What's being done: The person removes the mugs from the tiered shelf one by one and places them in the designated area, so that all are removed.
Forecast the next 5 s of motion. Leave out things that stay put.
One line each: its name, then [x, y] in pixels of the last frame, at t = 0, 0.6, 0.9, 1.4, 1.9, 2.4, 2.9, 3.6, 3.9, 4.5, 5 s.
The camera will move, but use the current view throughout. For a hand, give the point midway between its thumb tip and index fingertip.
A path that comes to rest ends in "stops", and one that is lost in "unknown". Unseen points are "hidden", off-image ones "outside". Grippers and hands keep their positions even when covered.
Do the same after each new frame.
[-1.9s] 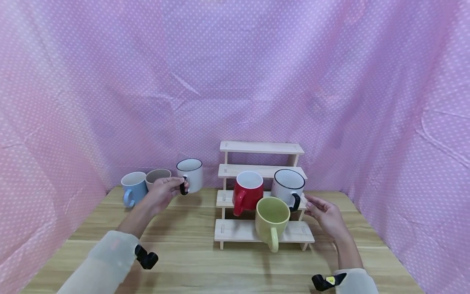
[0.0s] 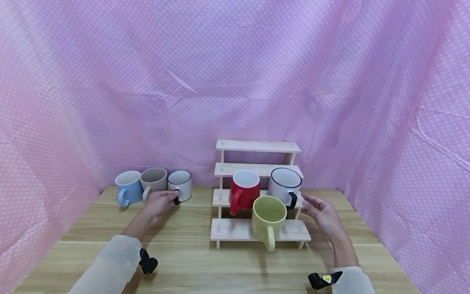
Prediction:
red mug: [245, 190] [245, 190] [245, 190] [245, 190] [245, 190] [245, 190] [246, 189] [243, 190] [239, 192] [212, 193] [174, 200]
left hand: [175, 196] [171, 189] [184, 183] [209, 190] [225, 199] [231, 198] [235, 198] [231, 200] [226, 199] [194, 198] [153, 205]

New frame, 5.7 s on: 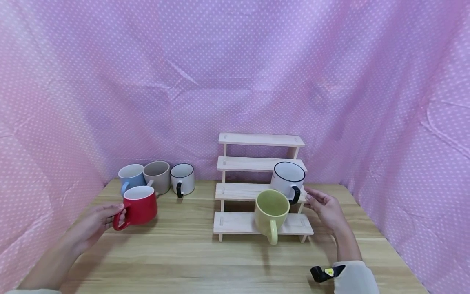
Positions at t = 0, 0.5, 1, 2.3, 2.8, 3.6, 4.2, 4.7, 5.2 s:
red mug: [140, 205] [122, 210] [115, 210] stops
left hand: [119, 211] [99, 219] [96, 226] [89, 210] [108, 182] [167, 172] [204, 174] [237, 179] [266, 182]

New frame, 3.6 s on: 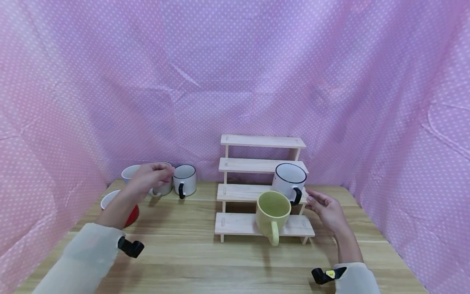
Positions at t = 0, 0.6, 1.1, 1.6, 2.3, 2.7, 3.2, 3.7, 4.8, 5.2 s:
left hand: [169, 172] [206, 175] [239, 180] [267, 183] [296, 197] [298, 198] [301, 198] [303, 202] [308, 204] [305, 196]

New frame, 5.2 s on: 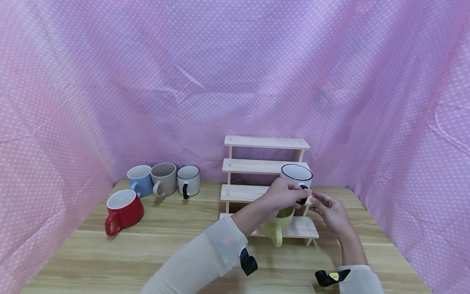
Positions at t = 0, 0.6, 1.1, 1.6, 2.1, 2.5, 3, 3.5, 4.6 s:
large white mug with black handle: [295, 184] [296, 183] [296, 184] [296, 183] [295, 177] [292, 172] [281, 166] [259, 162] [204, 161]
left hand: [309, 198] [308, 190] [303, 187] [301, 187] [296, 182] [293, 178] [278, 173] [254, 168] [193, 168]

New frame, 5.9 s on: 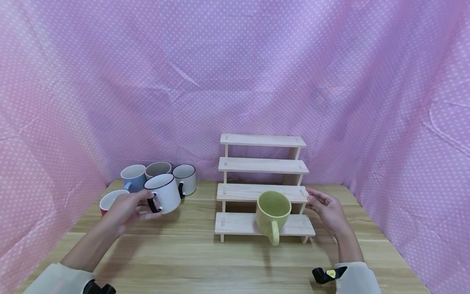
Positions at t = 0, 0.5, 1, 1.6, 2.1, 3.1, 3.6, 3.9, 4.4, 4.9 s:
large white mug with black handle: [163, 194] [156, 204] [152, 207] [152, 208] [146, 209] stops
left hand: [148, 198] [142, 207] [139, 212] [138, 212] [131, 213] [133, 220] [128, 218] [132, 203] [164, 198] [198, 199]

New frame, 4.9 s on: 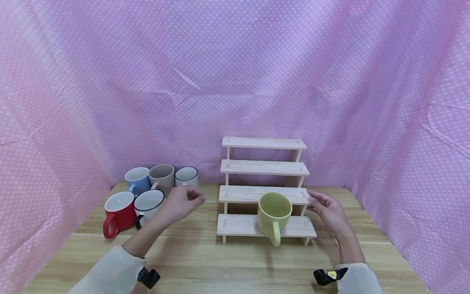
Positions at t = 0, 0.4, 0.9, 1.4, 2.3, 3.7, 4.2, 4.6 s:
left hand: [200, 200] [230, 209] [260, 234] [270, 244] [266, 240] [246, 218] stops

